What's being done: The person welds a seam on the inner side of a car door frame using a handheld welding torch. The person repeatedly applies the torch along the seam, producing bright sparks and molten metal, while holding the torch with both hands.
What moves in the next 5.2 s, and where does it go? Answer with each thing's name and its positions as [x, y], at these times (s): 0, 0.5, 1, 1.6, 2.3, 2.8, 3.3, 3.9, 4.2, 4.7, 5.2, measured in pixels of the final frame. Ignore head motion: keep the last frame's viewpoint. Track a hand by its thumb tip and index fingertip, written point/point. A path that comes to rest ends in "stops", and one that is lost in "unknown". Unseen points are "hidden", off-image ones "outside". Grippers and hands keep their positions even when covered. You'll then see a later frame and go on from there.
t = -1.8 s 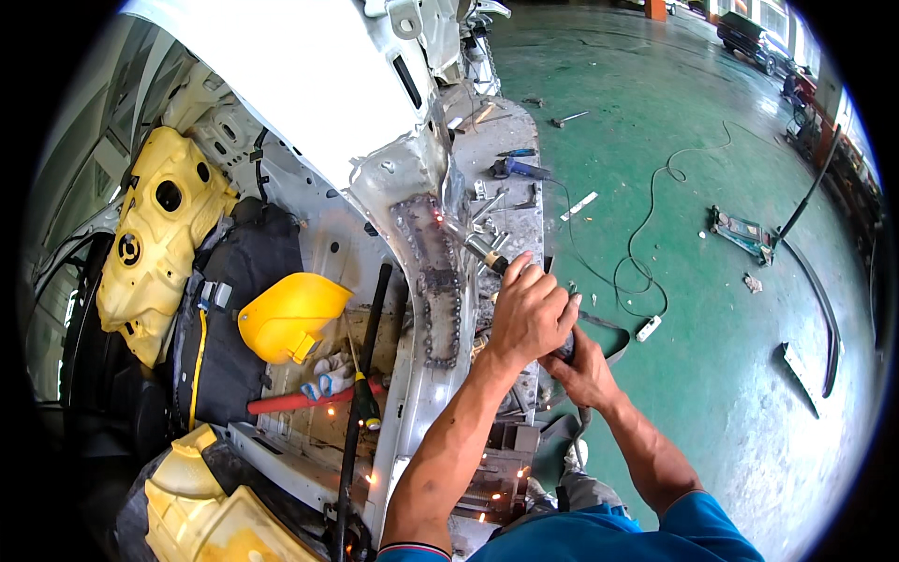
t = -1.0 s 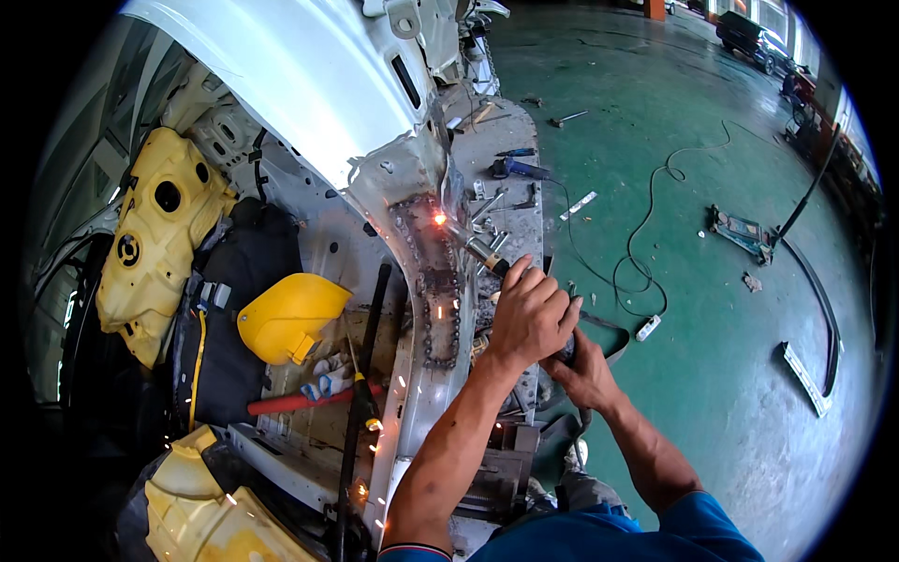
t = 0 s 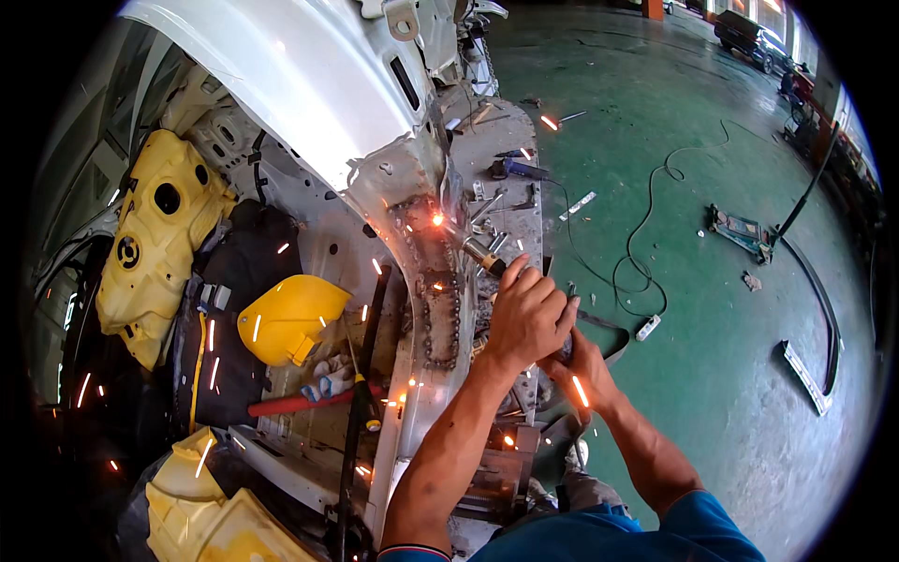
welding torch with black handle: [499, 268] [497, 265] [496, 266] [495, 265] [500, 271] [495, 266] [494, 267] [495, 269] [493, 267] [496, 270] [609, 318]
right hand: [539, 360]/[551, 335] [538, 359]/[551, 337] [538, 359]/[553, 337] [537, 358]/[552, 339] [539, 363]/[552, 340] [537, 360]/[551, 339] [535, 359]/[552, 336] [536, 361]/[551, 339] [534, 359]/[549, 336] [537, 362]/[554, 339] [627, 402]/[640, 381]

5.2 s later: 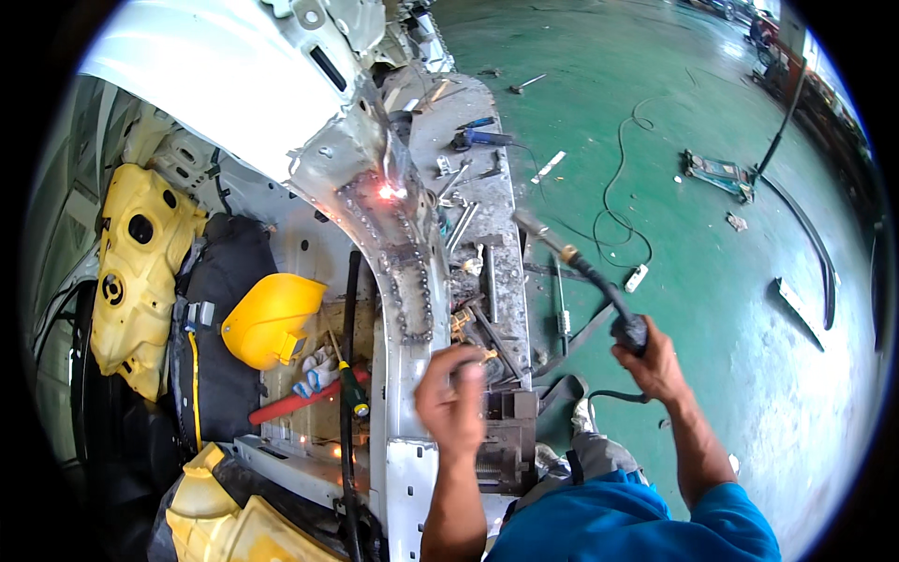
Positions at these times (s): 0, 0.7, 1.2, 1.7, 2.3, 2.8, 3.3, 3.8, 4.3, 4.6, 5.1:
welding torch with black handle: [583, 267] [677, 294] [686, 290] [692, 306] [676, 384] [631, 371] [605, 371] [609, 341] [598, 318] [574, 321] [532, 306]
cigarette with orange filter: hidden hidden hidden [713, 526] outside [530, 548] [519, 558] outside hidden hidden hidden
left hand: [472, 369]/[471, 356] outside [755, 540]/[789, 489] [707, 547]/[709, 517] outside [529, 550]/[520, 552] outside/[509, 552] outside outside outside outside
right hand: [615, 352]/[626, 329] [698, 368]/[706, 344] [714, 355]/[718, 334] [717, 370]/[722, 351] [693, 442]/[698, 421] [669, 421]/[672, 397] [649, 416]/[651, 389] [647, 403]/[653, 379] [631, 391]/[640, 366] [606, 399]/[618, 370] [568, 387]/[584, 357]

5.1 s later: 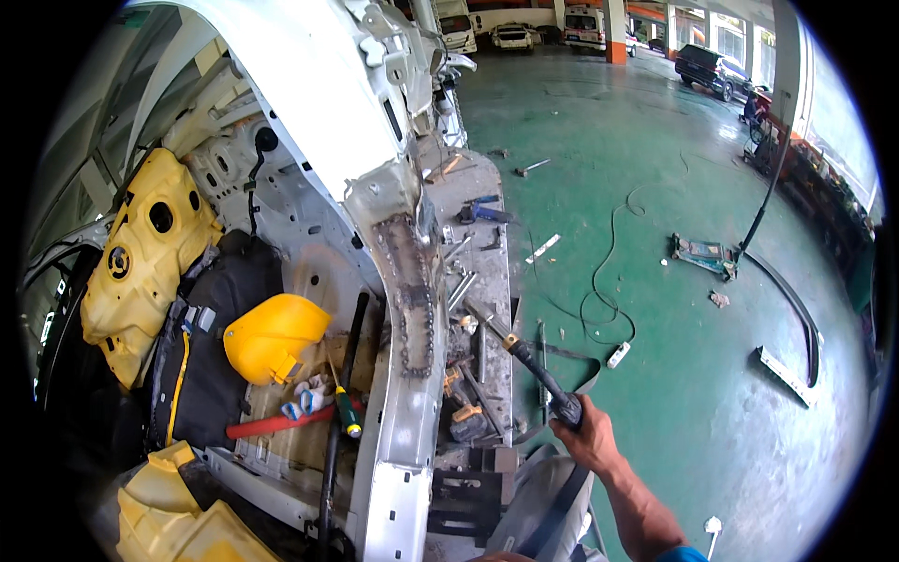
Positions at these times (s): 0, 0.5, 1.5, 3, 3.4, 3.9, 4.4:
welding torch with black handle: [523, 353] [490, 301] [467, 297] stops
left hand: outside [501, 333]/[466, 315] [499, 329]/[464, 306] stops
right hand: [553, 426]/[568, 401] [510, 382]/[524, 362] [478, 374]/[498, 351] stops

